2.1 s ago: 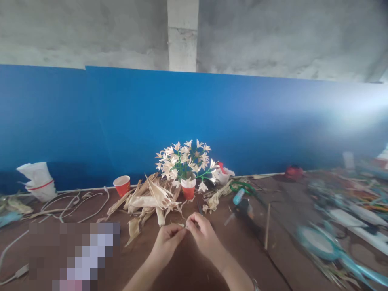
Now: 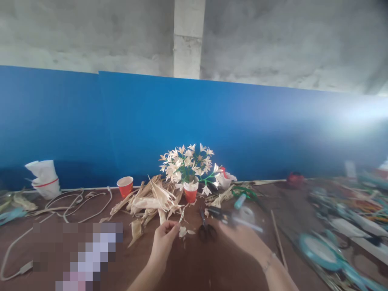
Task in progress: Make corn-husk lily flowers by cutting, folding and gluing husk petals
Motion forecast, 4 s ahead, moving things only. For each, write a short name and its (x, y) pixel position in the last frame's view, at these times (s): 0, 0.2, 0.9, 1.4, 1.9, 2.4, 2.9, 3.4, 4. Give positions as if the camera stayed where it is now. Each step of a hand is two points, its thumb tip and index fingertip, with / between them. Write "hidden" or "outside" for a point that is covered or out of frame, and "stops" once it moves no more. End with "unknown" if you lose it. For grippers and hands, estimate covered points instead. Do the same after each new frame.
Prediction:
black hot glue gun: (229, 218) (207, 217) (203, 216) (202, 217) (205, 217) (203, 218) (204, 217) (206, 217) (196, 227)
thin husk flower stem: (181, 218) (181, 221) (187, 234) (184, 234) (188, 231) (186, 233) (190, 229) (191, 229) (179, 217)
left hand: (182, 223)/(180, 230) (183, 223)/(181, 230) (188, 234)/(189, 237) (186, 233)/(190, 234) (185, 233)/(189, 237) (188, 233)/(190, 232) (191, 229)/(191, 243) (192, 232)/(188, 239) (178, 220)/(179, 223)
right hand: (222, 222)/(221, 221) (200, 228)/(200, 225) (194, 220)/(193, 222) (193, 222)/(194, 221) (195, 221)/(195, 220) (194, 222)/(195, 221) (195, 221)/(195, 221) (195, 221)/(195, 225) (192, 231)/(194, 228)

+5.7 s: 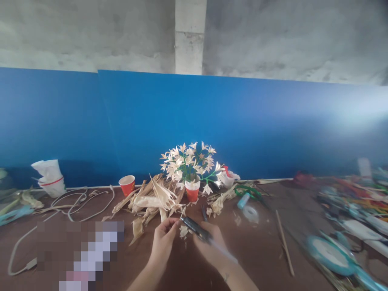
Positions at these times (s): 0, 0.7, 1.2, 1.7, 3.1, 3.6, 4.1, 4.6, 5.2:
black hot glue gun: (198, 229) (198, 228) (202, 233) hidden (251, 221) stops
thin husk flower stem: (182, 216) (182, 217) (181, 218) (179, 215) (185, 223) stops
left hand: (181, 220)/(181, 225) (181, 221)/(181, 225) (180, 223)/(181, 226) (179, 221)/(178, 222) (185, 224)/(186, 230) (186, 226)/(186, 230) (185, 227)/(186, 230) (187, 226)/(185, 232) (188, 227)/(185, 224)
right hand: (196, 233)/(194, 238) (196, 233)/(193, 235) (207, 234)/(206, 234) unknown

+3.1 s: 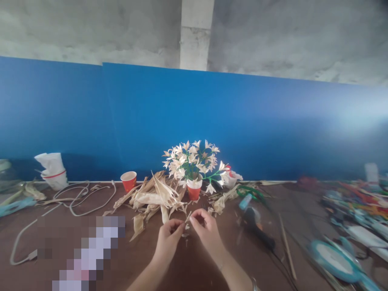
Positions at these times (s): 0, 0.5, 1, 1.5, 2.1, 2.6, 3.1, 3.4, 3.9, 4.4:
small corn-husk petal: (189, 217) (190, 217) (190, 217) (190, 218) (190, 217) (189, 216) (190, 218) (194, 224) (191, 221) (192, 219)
right hand: (192, 217)/(192, 221) (193, 217)/(193, 221) (192, 218)/(193, 222) (194, 212)/(190, 214) (192, 214)/(193, 220) (192, 215)/(192, 221) (196, 211)/(191, 217) (195, 218)/(195, 223) (193, 216)/(190, 222) (188, 224)/(189, 226)

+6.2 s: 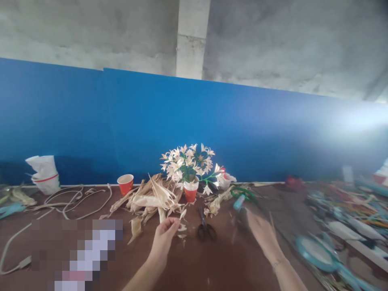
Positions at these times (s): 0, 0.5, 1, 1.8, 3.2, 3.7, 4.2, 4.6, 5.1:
black hot glue gun: (244, 218) (246, 219) (195, 232) (193, 229) (194, 230) (220, 219) (235, 219) (246, 219) (246, 219)

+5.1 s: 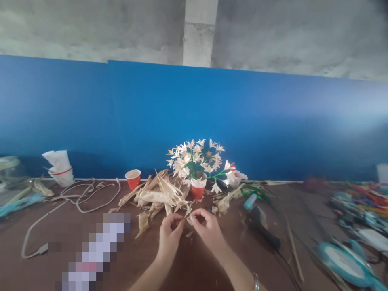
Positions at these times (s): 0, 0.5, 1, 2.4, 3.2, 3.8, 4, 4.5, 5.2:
black hot glue gun: (259, 221) (259, 221) (259, 221) (255, 216) (213, 222) (195, 229) (195, 229) (196, 229) (198, 232)
right hand: (193, 218)/(191, 220) (194, 218)/(192, 220) (195, 219)/(192, 222) (251, 221)/(250, 219) (216, 226)/(215, 226) (197, 235)/(194, 233) (198, 235)/(195, 233) stops

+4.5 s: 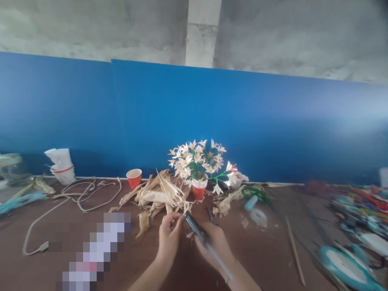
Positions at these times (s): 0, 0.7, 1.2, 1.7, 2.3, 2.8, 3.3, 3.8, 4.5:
black hot glue gun: (196, 230) (199, 233) (258, 220) (262, 224) stops
small corn-husk petal: (191, 223) (191, 223) (191, 223) (190, 221) (190, 210) (190, 213) (190, 213) (190, 214) hidden
right hand: (200, 236)/(196, 236) (200, 237)/(197, 235) (260, 230)/(256, 223) (194, 220)/(191, 221) (191, 214)/(193, 217) (192, 216)/(192, 219) (191, 215)/(192, 219) (192, 216)/(192, 219) (201, 206)/(200, 211)

